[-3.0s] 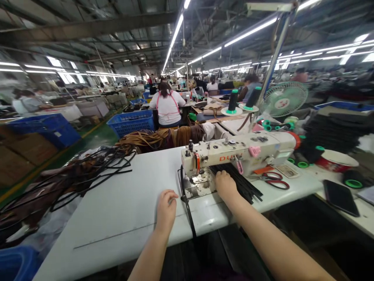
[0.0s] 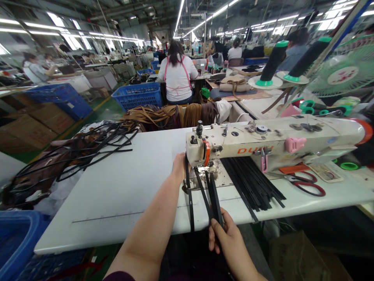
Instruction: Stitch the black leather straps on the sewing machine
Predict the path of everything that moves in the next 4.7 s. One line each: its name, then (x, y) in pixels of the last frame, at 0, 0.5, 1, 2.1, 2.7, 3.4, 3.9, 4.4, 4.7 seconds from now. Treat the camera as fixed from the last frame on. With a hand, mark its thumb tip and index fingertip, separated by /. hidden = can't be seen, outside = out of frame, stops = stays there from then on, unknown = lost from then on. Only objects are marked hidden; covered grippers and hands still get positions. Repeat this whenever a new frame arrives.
black leather strap: (204, 196) (204, 197) (203, 195) (199, 184) (199, 179) hidden hidden hidden hidden
black leather strap: hidden hidden hidden (215, 202) (216, 205) (208, 206) (204, 198) stops
small bunch of black straps: (216, 205) (216, 206) (218, 205) (227, 214) (227, 214) (221, 211) (216, 204) stops
right hand: (209, 214)/(211, 209) (209, 214)/(211, 212) (210, 214)/(211, 213) (221, 216)/(223, 220) (220, 217)/(221, 224) (215, 219)/(213, 211) (208, 211)/(209, 206) (207, 207)/(209, 204) (207, 207)/(209, 203)

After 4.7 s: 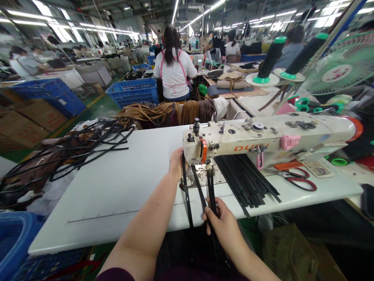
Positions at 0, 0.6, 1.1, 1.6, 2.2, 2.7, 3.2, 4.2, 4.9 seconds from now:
black leather strap: (200, 194) (202, 197) (199, 189) (196, 178) hidden hidden hidden hidden hidden
black leather strap: hidden hidden (214, 204) (214, 204) (213, 206) (207, 202) (202, 196) stops
small bunch of black straps: (213, 200) (214, 201) (219, 205) (221, 205) (219, 205) (216, 206) (211, 202) stops
left hand: (189, 155)/(188, 156) (191, 176)/(195, 174) (194, 181)/(196, 175) (193, 181)/(196, 175) (194, 181)/(196, 174) (191, 176)/(194, 172) unknown
right hand: (204, 203)/(206, 200) (205, 205)/(207, 202) (218, 209)/(215, 216) (215, 212)/(214, 212) (214, 213)/(213, 212) (210, 215)/(208, 212) (205, 207)/(204, 198) (204, 203)/(204, 198) (211, 205)/(207, 208)

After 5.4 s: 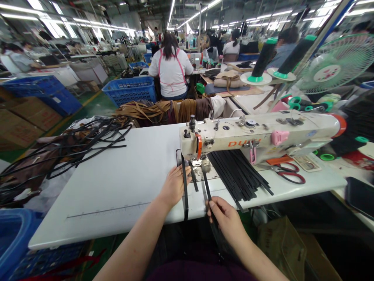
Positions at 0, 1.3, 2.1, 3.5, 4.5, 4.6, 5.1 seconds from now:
small bunch of black straps: (209, 195) (206, 198) (197, 190) (197, 193) hidden hidden hidden
small bunch of black straps: hidden hidden hidden hidden hidden (229, 185) (226, 198)
long chain of black straps: (185, 186) (183, 186) (183, 186) (185, 185) (185, 179) (183, 178) (182, 185)
left hand: (189, 176)/(193, 169) (185, 169)/(189, 166) (188, 154)/(187, 151) (190, 178)/(193, 172) stops
right hand: (208, 199)/(207, 206) (207, 203)/(204, 199) (202, 199)/(197, 190) (216, 185)/(212, 181) (223, 175)/(223, 173) (222, 176)/(223, 179) (217, 204)/(218, 197)

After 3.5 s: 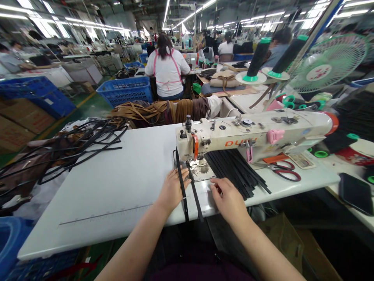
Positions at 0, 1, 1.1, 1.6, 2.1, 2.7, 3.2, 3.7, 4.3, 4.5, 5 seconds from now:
small bunch of black straps: hidden hidden (227, 185) (224, 198) (217, 199) (210, 197) (210, 195) (211, 194) (212, 195) (213, 196) (217, 197)
black leather strap: hidden hidden hidden hidden (202, 190) (196, 190) (195, 188) (195, 186) (196, 192) (194, 193) (191, 180)
left hand: (188, 179)/(191, 172) (187, 177)/(191, 171) (187, 177)/(190, 171) (188, 177)/(189, 170) (182, 168)/(186, 164) (190, 155)/(186, 149) (185, 153)/(185, 152) (186, 153)/(186, 151) (188, 178)/(191, 170) stops
right hand: (214, 185)/(210, 181) (221, 175)/(221, 173) (220, 176)/(220, 179) (216, 205)/(216, 198) (208, 207)/(210, 203) (200, 207)/(204, 202) (198, 201)/(203, 200) (198, 198)/(203, 197) (202, 200)/(202, 203) (207, 203)/(204, 205) (212, 204)/(209, 207)

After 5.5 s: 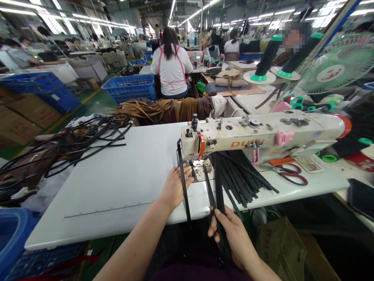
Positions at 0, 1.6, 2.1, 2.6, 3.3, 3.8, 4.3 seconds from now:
small bunch of black straps: (220, 200) (210, 195) (210, 195) (211, 195) (216, 198) (220, 202) (221, 203)
black leather strap: (210, 192) (198, 187) (198, 186) (198, 186) (197, 189) (195, 178) hidden
right hand: (213, 205)/(211, 212) (203, 201)/(203, 200) (202, 199)/(202, 201) (203, 197)/(202, 198) (217, 201)/(209, 205) (212, 207)/(212, 207) (216, 206)/(213, 210)

